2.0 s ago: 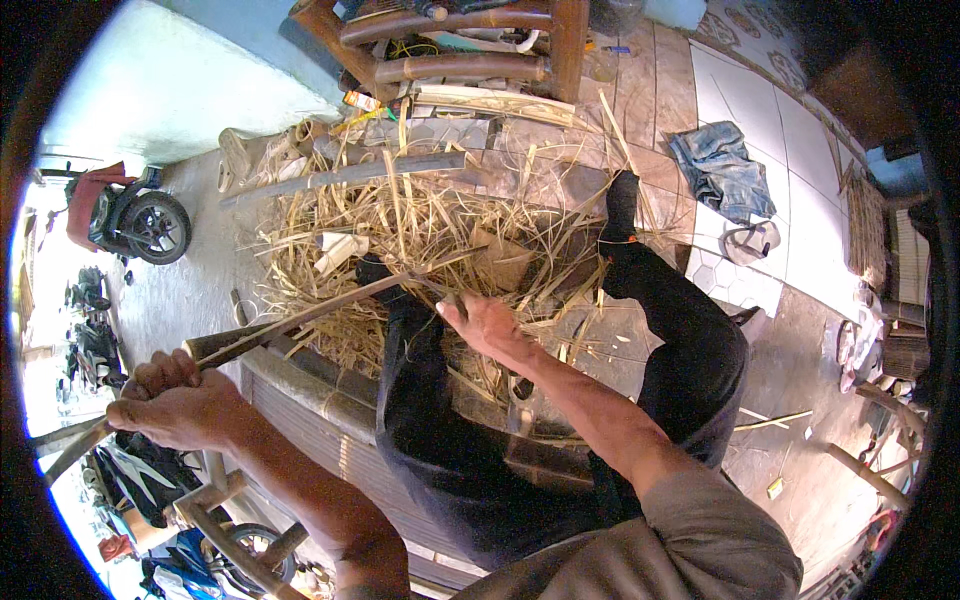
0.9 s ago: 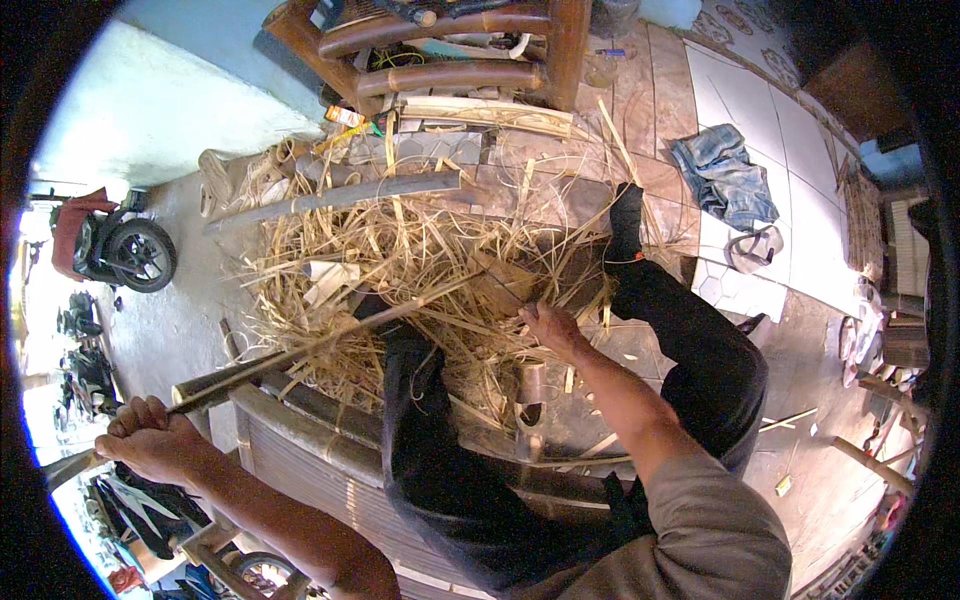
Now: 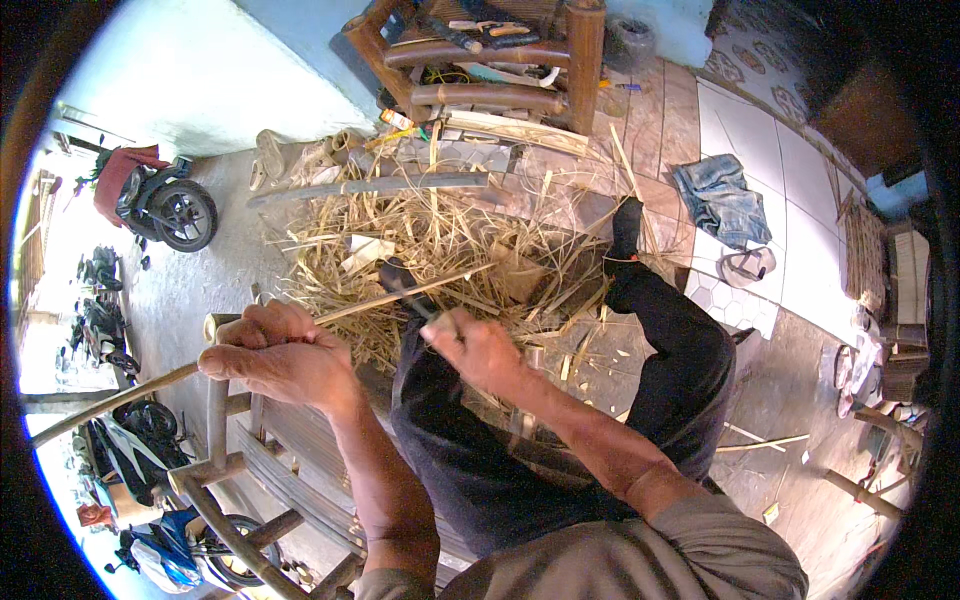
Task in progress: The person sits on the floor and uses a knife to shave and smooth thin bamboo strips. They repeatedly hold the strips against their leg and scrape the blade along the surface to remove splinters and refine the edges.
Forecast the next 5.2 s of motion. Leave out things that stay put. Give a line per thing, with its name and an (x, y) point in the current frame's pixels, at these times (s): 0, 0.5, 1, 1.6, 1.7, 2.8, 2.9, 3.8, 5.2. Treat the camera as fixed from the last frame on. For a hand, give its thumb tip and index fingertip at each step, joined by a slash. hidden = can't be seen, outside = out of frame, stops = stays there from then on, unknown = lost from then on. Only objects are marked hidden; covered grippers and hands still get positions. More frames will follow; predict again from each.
long thin bamboo strip: (278, 333) (290, 314) (269, 323) (262, 322) (266, 326) (265, 354) (272, 339) (287, 312) (322, 305)
knife: (418, 307) (424, 301) (463, 292) (483, 299) (479, 298) (469, 302) (470, 301) (453, 306) (458, 291)
left hand: (197, 369)/(262, 348) (175, 360)/(229, 345) (161, 357)/(203, 346) (166, 347)/(212, 336) (166, 351)/(213, 340) (197, 373)/(245, 368) (224, 324)/(267, 327) (209, 303)/(255, 308) (200, 315)/(252, 332)
right hand: (420, 334)/(444, 332) (452, 329)/(460, 326) (481, 310)/(493, 308) (501, 304)/(520, 305) (478, 309)/(498, 307) (490, 317)/(509, 316) (492, 317)/(501, 311) (458, 331)/(475, 329) (469, 302)/(489, 308)

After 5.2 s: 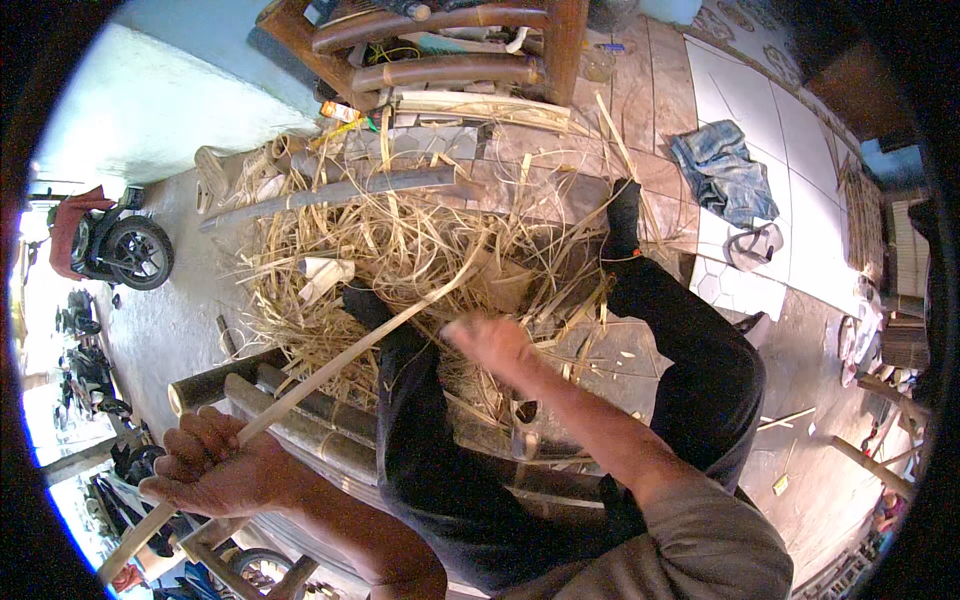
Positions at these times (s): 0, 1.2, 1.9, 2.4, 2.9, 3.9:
long thin bamboo strip: (267, 418) (260, 409) (257, 398) (238, 406) (249, 398) (253, 412)
knife: (435, 322) (479, 325) (469, 323) (514, 310) (457, 323) (350, 419)
left hand: (141, 479)/(200, 478) (138, 473)/(184, 463) (140, 474)/(181, 452) (145, 482)/(178, 436) (139, 472)/(183, 442) (157, 465)/(204, 438)
right hand: (450, 336)/(474, 335) (511, 327)/(527, 323) (485, 327)/(501, 324) (528, 316)/(550, 322) (474, 337)/(488, 334) (395, 435)/(414, 412)

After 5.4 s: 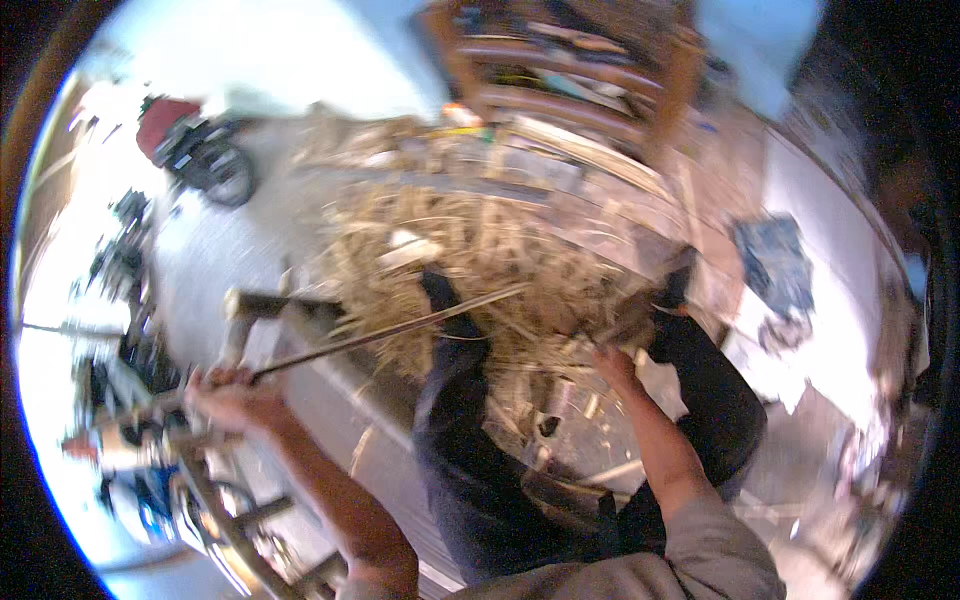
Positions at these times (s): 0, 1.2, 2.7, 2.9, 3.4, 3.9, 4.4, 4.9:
long thin bamboo strip: (270, 371) (284, 498) (176, 187) (140, 483) (325, 495) (369, 496) (398, 513) (402, 516)
knife: (578, 346) (551, 382) stops
left hand: (197, 382)/(204, 372) (225, 478)/(222, 457) (268, 544)/(275, 526) (306, 571)/(313, 555) (416, 564)/(422, 563) outside outside outside
right hand: (587, 353)/(601, 350) (699, 468)/(725, 452) (391, 405)/(412, 406) (211, 510)/(239, 505) (352, 527)/(369, 536) (355, 490)/(367, 501) (399, 525)/(411, 532) (406, 532)/(419, 539)

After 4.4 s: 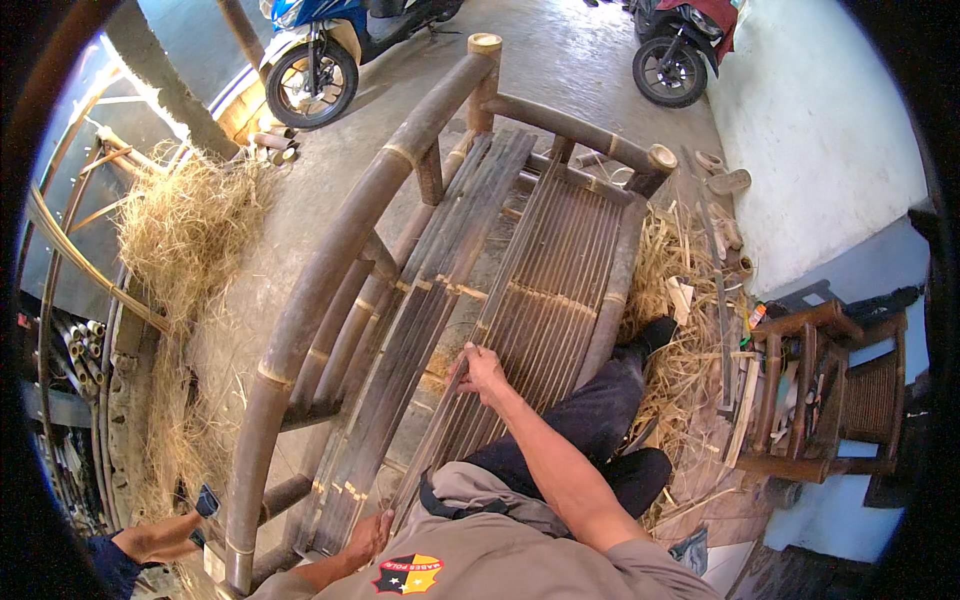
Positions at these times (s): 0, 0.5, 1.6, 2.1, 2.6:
long thin bamboo strip: (477, 337) (471, 340) (477, 328) (470, 350) (457, 394)
right hand: (469, 343)/(462, 357) (458, 350)/(452, 365) (468, 340)/(465, 352) (444, 374)/(439, 391) (457, 361)/(454, 379)

